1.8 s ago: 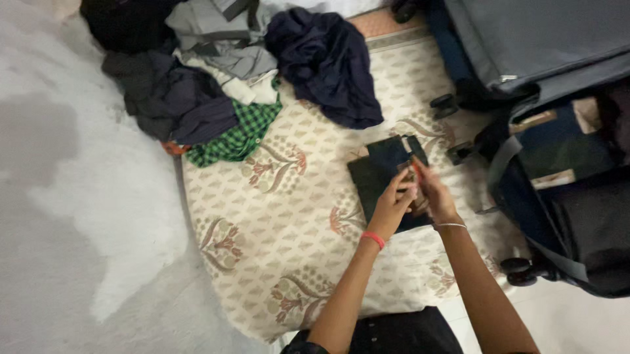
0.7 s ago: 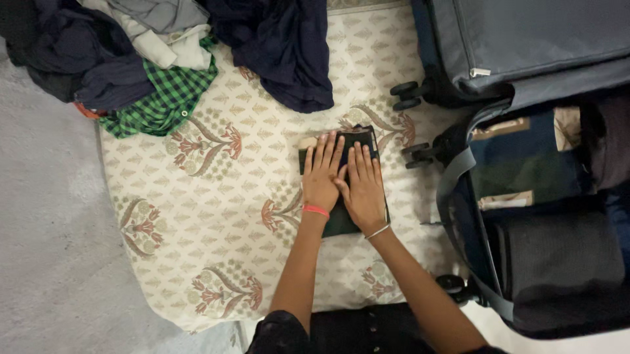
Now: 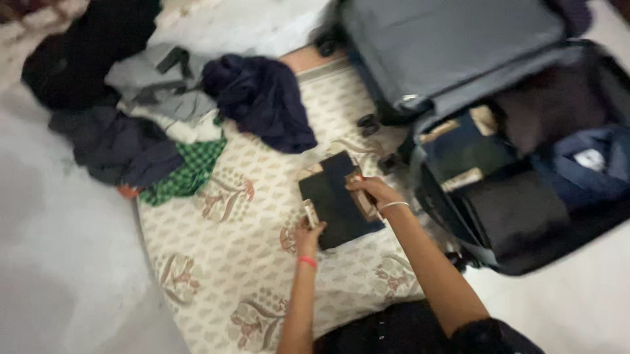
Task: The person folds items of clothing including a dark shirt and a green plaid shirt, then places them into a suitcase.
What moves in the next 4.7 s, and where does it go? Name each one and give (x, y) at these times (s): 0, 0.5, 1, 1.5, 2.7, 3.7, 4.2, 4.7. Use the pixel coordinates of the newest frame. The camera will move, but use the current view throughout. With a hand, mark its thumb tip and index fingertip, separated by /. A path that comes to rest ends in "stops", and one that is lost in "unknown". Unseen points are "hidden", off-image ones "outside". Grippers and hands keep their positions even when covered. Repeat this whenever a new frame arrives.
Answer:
folded green and navy patterned cloth: (340, 201) (453, 137) (526, 117) (521, 120) (500, 125) (488, 142) stops
left hand: (323, 219)/(311, 211) (411, 152)/(399, 132) (476, 119)/(455, 86) (458, 139)/(462, 104) (468, 135)/(440, 121) (475, 138)/(439, 127) (429, 157)/(425, 125) (293, 201)/(270, 178)
right hand: (349, 187)/(353, 188) (471, 139)/(472, 139) (549, 130)/(562, 109) (535, 135)/(544, 111) (496, 120)/(505, 87) (488, 126)/(503, 93) (432, 149)/(439, 112) (317, 183)/(316, 153)

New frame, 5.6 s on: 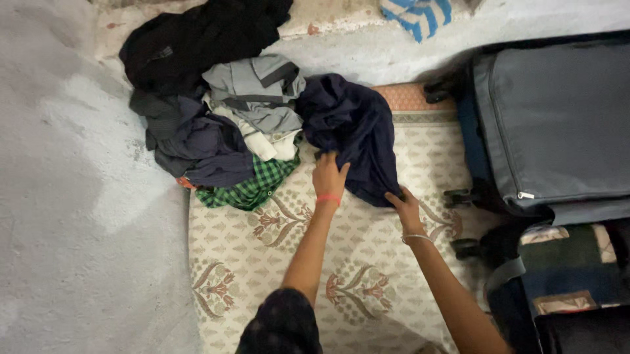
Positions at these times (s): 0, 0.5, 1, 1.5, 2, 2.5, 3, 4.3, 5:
navy blue pants: (354, 133) (351, 179) (349, 196) (336, 204) (347, 203) (391, 215) (381, 191) (384, 227) (357, 238)
left hand: (348, 164)/(333, 152) (305, 255)/(305, 249) (299, 285)/(297, 278) (359, 294)/(349, 280) (383, 302)/(368, 268) (373, 271)/(377, 249) (350, 190)/(337, 185) (385, 181)/(391, 169) (278, 212)/(287, 204)
right hand: (388, 195)/(392, 187) (408, 243)/(408, 233) (415, 265)/(421, 253) (365, 303)/(366, 288) (403, 307)/(401, 293) (470, 276)/(472, 261) (419, 252)/(423, 242) (447, 260)/(448, 251) (496, 269)/(492, 247)

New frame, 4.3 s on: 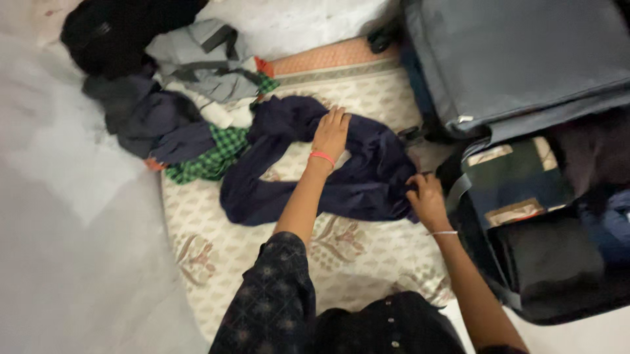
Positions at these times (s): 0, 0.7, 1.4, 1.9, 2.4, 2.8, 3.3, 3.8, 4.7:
navy blue pants: (349, 172) (320, 185) (321, 182) (321, 186) (328, 180) (328, 183) (323, 196) (348, 207) (359, 178)
left hand: (342, 127)/(346, 114) (243, 173)/(249, 163) (314, 208)/(316, 198) (303, 213)/(303, 199) (300, 174)/(301, 168) (299, 170)/(303, 168) (288, 217)/(286, 211) (302, 203)/(302, 198) (313, 204)/(315, 185)
right hand: (410, 192)/(410, 182) (448, 186)/(441, 166) (452, 173)/(447, 160) (452, 178)/(447, 164) (453, 181)/(446, 167) (449, 182)/(444, 167) (457, 181)/(459, 168) (500, 179)/(492, 167) (423, 191)/(432, 179)

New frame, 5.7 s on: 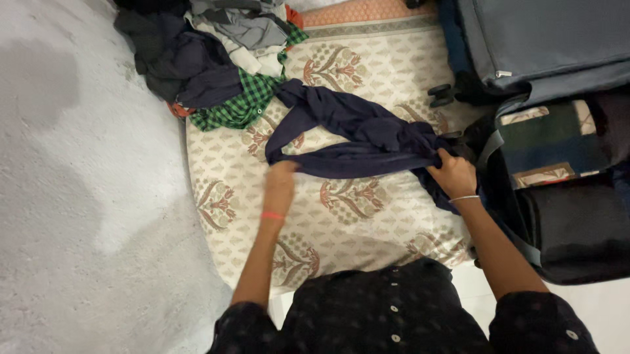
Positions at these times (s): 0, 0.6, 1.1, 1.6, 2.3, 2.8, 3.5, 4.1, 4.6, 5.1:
navy blue pants: (374, 138) (368, 134) (375, 135) (382, 135) (408, 142) (397, 153) (386, 146) (390, 144) (379, 140) (379, 141)
left hand: (288, 172)/(292, 165) (331, 131)/(337, 128) (358, 100)/(360, 95) (318, 136)/(321, 120) (321, 139)/(320, 134) (386, 148)/(383, 142) (277, 114)/(265, 80) (287, 148)/(289, 136) (288, 148)/(292, 136) (289, 118)/(292, 116)
right hand: (427, 167)/(439, 153) (425, 167)/(436, 152) (428, 167)/(437, 153) (446, 141)/(456, 135) (479, 122)/(484, 109) (417, 157)/(418, 121) (427, 135)/(429, 124) (434, 144)/(439, 135) (420, 148)/(428, 138) (421, 145)/(428, 136)

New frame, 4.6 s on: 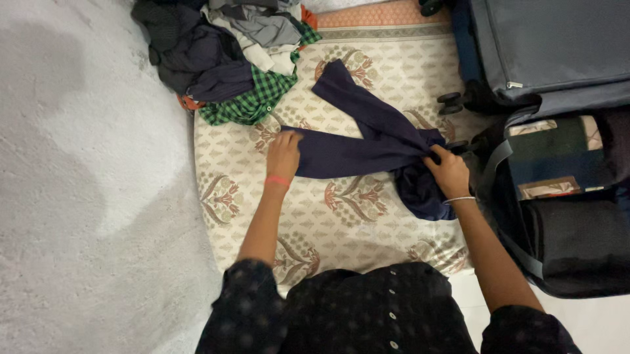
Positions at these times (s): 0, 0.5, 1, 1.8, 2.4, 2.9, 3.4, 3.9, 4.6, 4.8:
navy blue pants: (384, 148) (384, 148) (379, 143) (376, 141) (386, 116) (363, 141) (349, 177) (401, 185) (418, 172) (406, 161)
left hand: (295, 149)/(300, 137) (297, 121)/(301, 118) (311, 107)/(312, 106) (317, 109)/(321, 106) (270, 103)/(268, 93) (231, 114)/(236, 109) (308, 97)/(289, 78) (442, 132)/(435, 92) (412, 159)/(382, 135) (379, 199)/(350, 186)
right hand: (424, 158)/(432, 149) (425, 156)/(432, 147) (428, 155)/(435, 147) (432, 154)/(439, 145) (447, 106)/(453, 95) (414, 135)/(418, 123) (366, 176)/(362, 151) (479, 88)/(484, 81) (446, 130)/(444, 104) (444, 120)/(442, 97)

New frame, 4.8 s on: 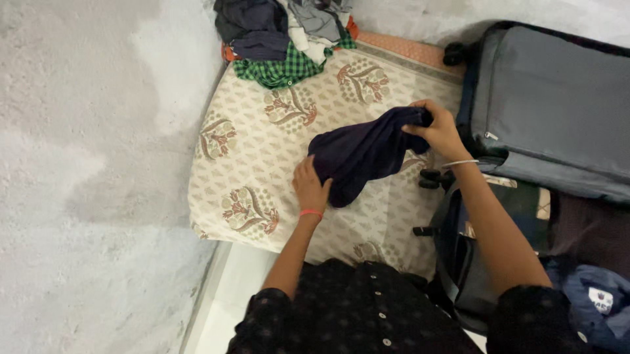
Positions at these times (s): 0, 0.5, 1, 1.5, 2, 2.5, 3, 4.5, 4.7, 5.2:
navy blue pants: (364, 152) (367, 147) (376, 129) (374, 131) (336, 122) (320, 95) (300, 120) (355, 133) (351, 127) (354, 141)
left hand: (332, 179)/(313, 156) (302, 165)/(294, 155) (284, 139)/(291, 118) (289, 149)/(288, 144) (229, 102)/(230, 102) (228, 95)/(223, 89) (232, 142)/(225, 130) (327, 149)/(330, 123) (323, 159)/(329, 135) (326, 155)/(324, 130)
right hand: (404, 129)/(410, 111) (429, 123)/(431, 106) (455, 97)/(459, 84) (434, 95)/(442, 84) (438, 121)/(438, 108) (417, 136)/(414, 122) (311, 132)/(310, 122) (350, 143)/(365, 130) (352, 128)/(360, 117) (314, 102)/(317, 101)

